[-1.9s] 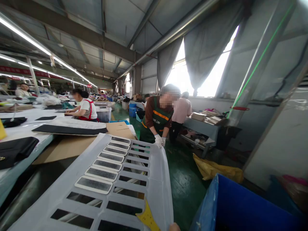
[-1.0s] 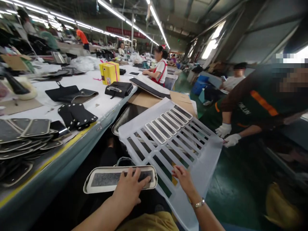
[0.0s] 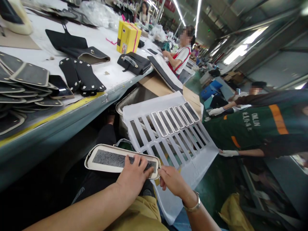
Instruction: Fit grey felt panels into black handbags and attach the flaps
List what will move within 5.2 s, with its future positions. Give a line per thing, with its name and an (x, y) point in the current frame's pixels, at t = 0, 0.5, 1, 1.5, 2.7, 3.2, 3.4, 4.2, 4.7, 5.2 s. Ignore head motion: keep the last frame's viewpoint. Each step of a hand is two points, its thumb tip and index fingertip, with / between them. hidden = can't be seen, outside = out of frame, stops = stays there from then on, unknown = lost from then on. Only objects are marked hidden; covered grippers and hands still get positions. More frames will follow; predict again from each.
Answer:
left hand: (146, 177)/(153, 167) (147, 177)/(153, 167) (146, 177)/(153, 167) (142, 193)/(154, 168) (142, 183)/(153, 170) (143, 180)/(150, 169) (142, 182)/(150, 169) (144, 179)/(150, 169) (144, 177)/(150, 170) (143, 188)/(150, 169)
right hand: (160, 169)/(160, 179) (160, 168)/(161, 179) (166, 163)/(160, 174) (158, 171)/(159, 168) (159, 168)/(162, 178) (158, 168)/(160, 176) (161, 168)/(159, 172) (160, 167)/(159, 170) stops

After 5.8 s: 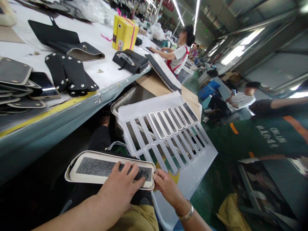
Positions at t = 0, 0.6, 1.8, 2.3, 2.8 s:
black handbag with cream-edged grey felt base: (111, 170) (114, 172) (122, 177) (121, 179) (121, 176)
right hand: (152, 173)/(155, 180) (151, 172)/(154, 179) (142, 183)/(147, 187) (152, 176)/(158, 183) (149, 174)/(156, 181)

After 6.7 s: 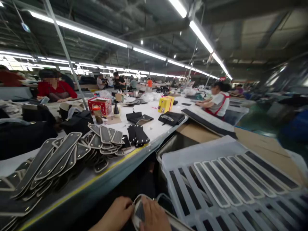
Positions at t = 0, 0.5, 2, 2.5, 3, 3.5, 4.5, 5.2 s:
black handbag with cream-edged grey felt base: (161, 219) outside outside outside (149, 200) (158, 217) outside outside
left hand: (136, 207)/(132, 214) (132, 205)/(130, 214) (137, 200)/(133, 204) (141, 203)/(136, 208) (139, 205)/(135, 209) (140, 208)/(134, 208) (142, 207)/(133, 204) (142, 208)/(137, 207)
right hand: (144, 214)/(142, 197) (146, 216)/(140, 209) (153, 219)/(146, 201) (151, 217)/(144, 202) unknown

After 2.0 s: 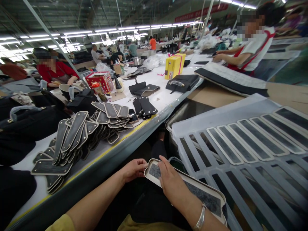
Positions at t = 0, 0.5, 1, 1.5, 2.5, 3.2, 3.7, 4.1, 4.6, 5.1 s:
black handbag with cream-edged grey felt base: (184, 189) (185, 188) (160, 164) (169, 177) (176, 187) (177, 187) (180, 187) (179, 189) (178, 191) (179, 193)
left hand: (148, 165)/(146, 167) (152, 167)/(148, 170) (151, 168)/(147, 171) (152, 170)/(147, 170) (153, 169)/(146, 168) (154, 170)/(150, 169) (154, 166)/(146, 166) (157, 167)/(160, 160) (183, 180)/(187, 185) (197, 191)/(202, 198)

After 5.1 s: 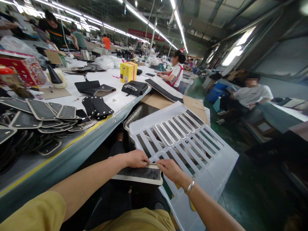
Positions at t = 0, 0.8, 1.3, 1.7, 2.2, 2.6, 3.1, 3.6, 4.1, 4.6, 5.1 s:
black handbag with cream-edged grey felt base: (133, 173) (134, 181) (135, 175) (135, 174) (133, 174) (133, 173) (133, 174) (133, 173) (132, 174) (131, 174) (132, 171)
left hand: (145, 165)/(149, 169) (146, 172)/(148, 174) unknown
right hand: (158, 165)/(155, 169) (157, 171)/(156, 177) (157, 166)/(159, 170) (157, 166)/(157, 170) (151, 165)/(151, 167) (149, 165)/(144, 164) (143, 164)/(141, 165) (137, 163)/(138, 166) (132, 162)/(132, 167) (127, 162)/(131, 168) (123, 161)/(132, 162)

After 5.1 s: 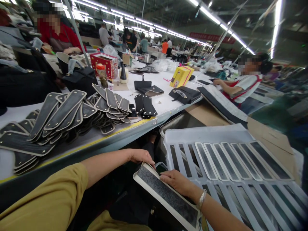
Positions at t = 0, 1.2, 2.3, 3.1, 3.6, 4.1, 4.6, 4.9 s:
left hand: (156, 164)/(155, 171) (149, 170)/(152, 169) (147, 170)/(153, 165) (149, 173)/(154, 163) (182, 223)/(181, 222) (183, 221)/(181, 224) (184, 222)/(181, 225) (181, 218)/(179, 224)
right hand: (160, 177)/(168, 183) (152, 166)/(158, 174) (162, 169)/(159, 173) (173, 178)/(170, 180) outside outside outside outside

